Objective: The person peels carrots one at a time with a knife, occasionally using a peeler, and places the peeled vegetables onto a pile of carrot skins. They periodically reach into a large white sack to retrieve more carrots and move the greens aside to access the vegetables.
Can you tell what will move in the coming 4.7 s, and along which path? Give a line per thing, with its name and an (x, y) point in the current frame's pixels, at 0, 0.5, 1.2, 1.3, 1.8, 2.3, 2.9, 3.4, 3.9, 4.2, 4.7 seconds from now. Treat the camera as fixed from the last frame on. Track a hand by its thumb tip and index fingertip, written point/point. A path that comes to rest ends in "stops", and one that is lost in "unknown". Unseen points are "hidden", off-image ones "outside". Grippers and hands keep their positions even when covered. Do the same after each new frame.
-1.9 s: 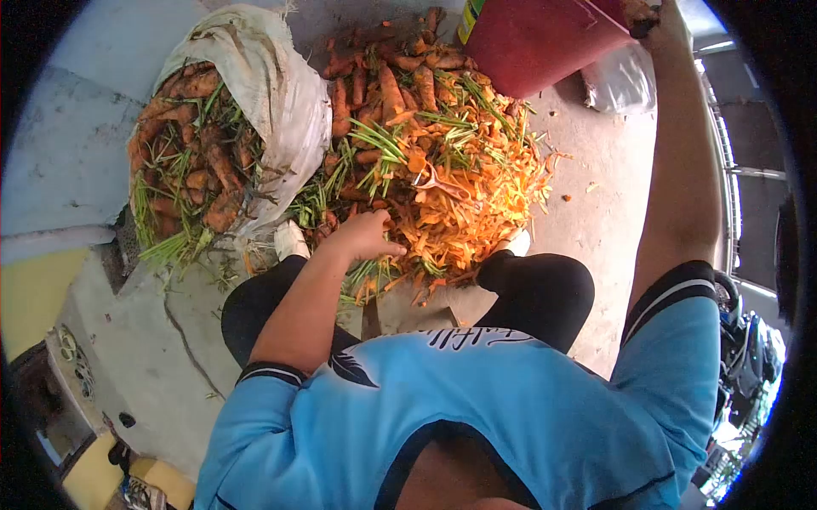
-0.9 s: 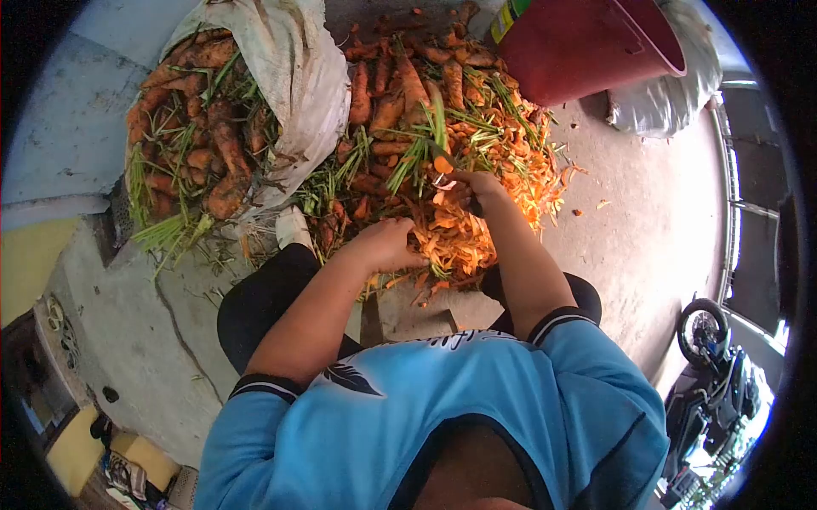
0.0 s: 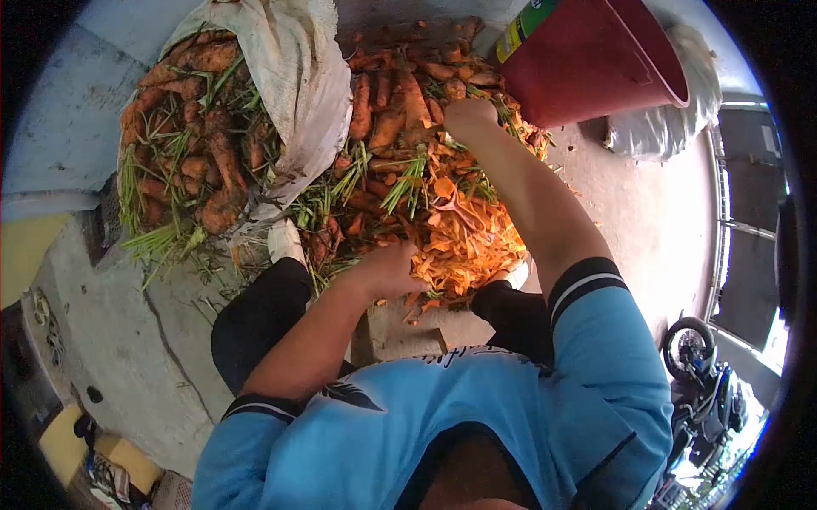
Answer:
large carrot: (415, 105) (415, 105) (424, 186) (421, 195) (432, 206) (422, 193) (435, 213) (433, 223) (430, 239) (425, 238) (422, 226)
black-handled knife: hidden hidden (487, 203) (483, 210) (549, 184) (565, 145) (490, 185) (491, 189) (475, 201) (470, 206) hidden
left hand: (426, 290)/(409, 251) (430, 285)/(415, 252) (393, 214)/(365, 189) (392, 218)/(372, 178) (413, 236)/(411, 206) (408, 233)/(398, 202) (446, 250)/(431, 218) (449, 253)/(436, 220) (436, 276)/(426, 252) (427, 271)/(413, 260) (430, 256)/(411, 229)
right hand: (459, 124)/(463, 126) (457, 128)/(463, 126) (515, 194)/(523, 195) (516, 202)/(523, 204) (570, 197)/(557, 190) (617, 195)/(608, 178) (491, 217)/(484, 234) (484, 234)/(486, 211) (474, 247)/(477, 226) (471, 241)/(478, 234) (468, 229)/(479, 254)

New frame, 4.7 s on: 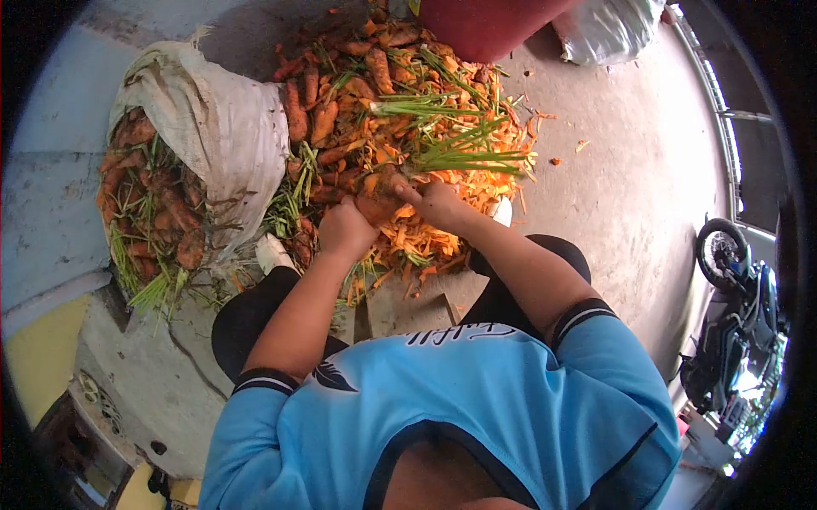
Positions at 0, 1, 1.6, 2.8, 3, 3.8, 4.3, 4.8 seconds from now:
large carrot: (377, 200) (381, 210) (384, 210) (343, 169) (361, 172) (354, 209) (353, 222) (336, 222)
black-handled knife: hidden hidden hidden (393, 157) (447, 171) (371, 190) (439, 150) (339, 195)
left hand: (377, 228)/(352, 207) (371, 243)/(364, 218) (364, 235)/(356, 211) (370, 188)/(367, 167) (349, 173)/(359, 156) (361, 200)/(364, 204) (356, 242)/(365, 234) (346, 225)/(351, 230)
right hand: (397, 189)/(427, 211) (401, 186)/(420, 204) (412, 170)/(422, 193) (406, 174)/(389, 199) (441, 141)/(425, 163) (391, 192)/(404, 193) (452, 161)/(457, 159) (359, 196)/(385, 201)

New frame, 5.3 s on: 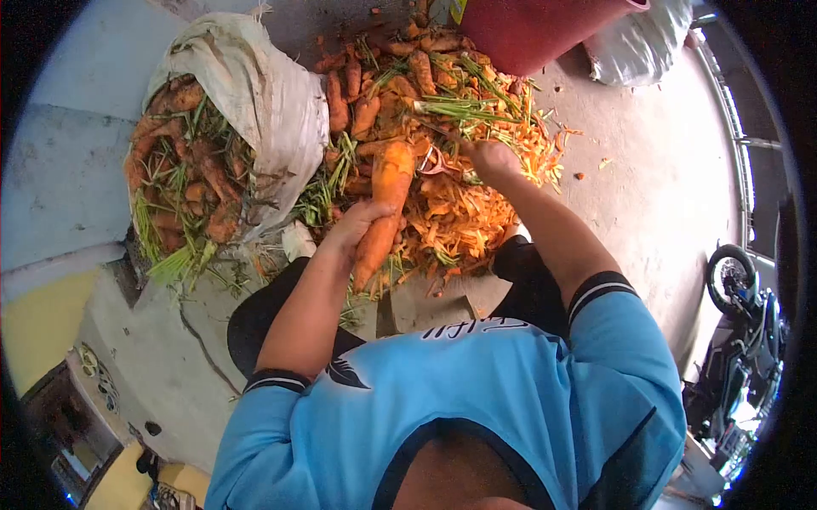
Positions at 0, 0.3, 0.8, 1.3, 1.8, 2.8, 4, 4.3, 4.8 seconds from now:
black-handled knife: (449, 140) (384, 174) (393, 157) (472, 137) (436, 121) (413, 163) (399, 183) (410, 167) (439, 124)
left hand: (392, 208)/(398, 212) (394, 202)/(398, 202) (405, 222)/(404, 219) (396, 222)/(396, 211) (408, 209)/(400, 182) (398, 208)/(396, 212) (403, 216)/(402, 221) (406, 221)/(405, 222) (398, 203)/(399, 193)
right hand: (466, 149)/(479, 153) (411, 176)/(431, 181) (419, 162)/(444, 164) (495, 149)/(502, 149) (453, 136)/(465, 172) (434, 165)/(452, 170) (435, 183)/(447, 183) (433, 171)/(453, 177) (453, 140)/(458, 155)

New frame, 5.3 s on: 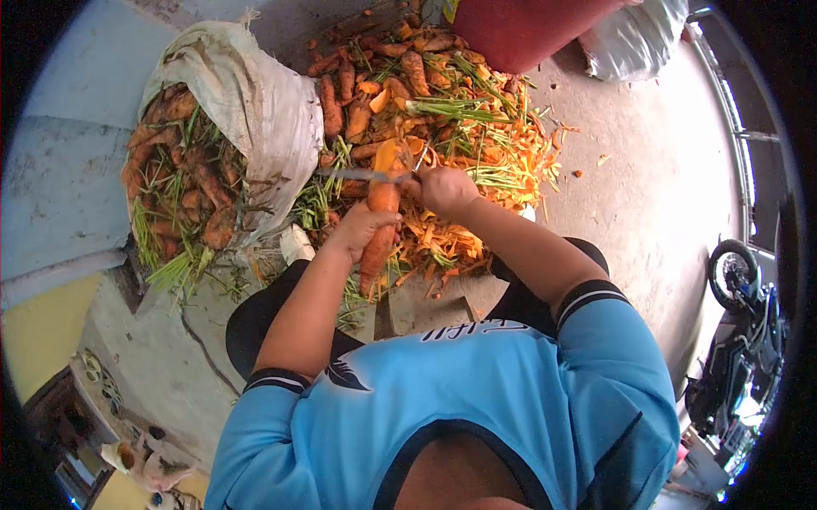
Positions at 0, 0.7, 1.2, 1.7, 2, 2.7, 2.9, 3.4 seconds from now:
large carrot: (383, 207) (379, 190) (379, 202) (379, 195) (371, 177) (378, 153) (408, 166) (391, 153)
black-handled knife: (380, 176) (428, 118) (395, 164) (464, 129) (463, 117) (428, 108) (420, 106) (453, 127)
left hand: (398, 217)/(398, 211) (386, 202)/(384, 193) (394, 216)/(390, 208) (392, 217)/(388, 200) (384, 209)/(373, 178) (384, 203)/(359, 156) (382, 200)/(375, 157) (372, 153)/(390, 146)
right hand: (409, 183)/(426, 182) (439, 142)/(452, 155) (417, 170)/(438, 174) (484, 149)/(482, 137) (477, 139)/(484, 131) (441, 137)/(445, 137) (447, 121)/(429, 142) (417, 172)/(409, 159)

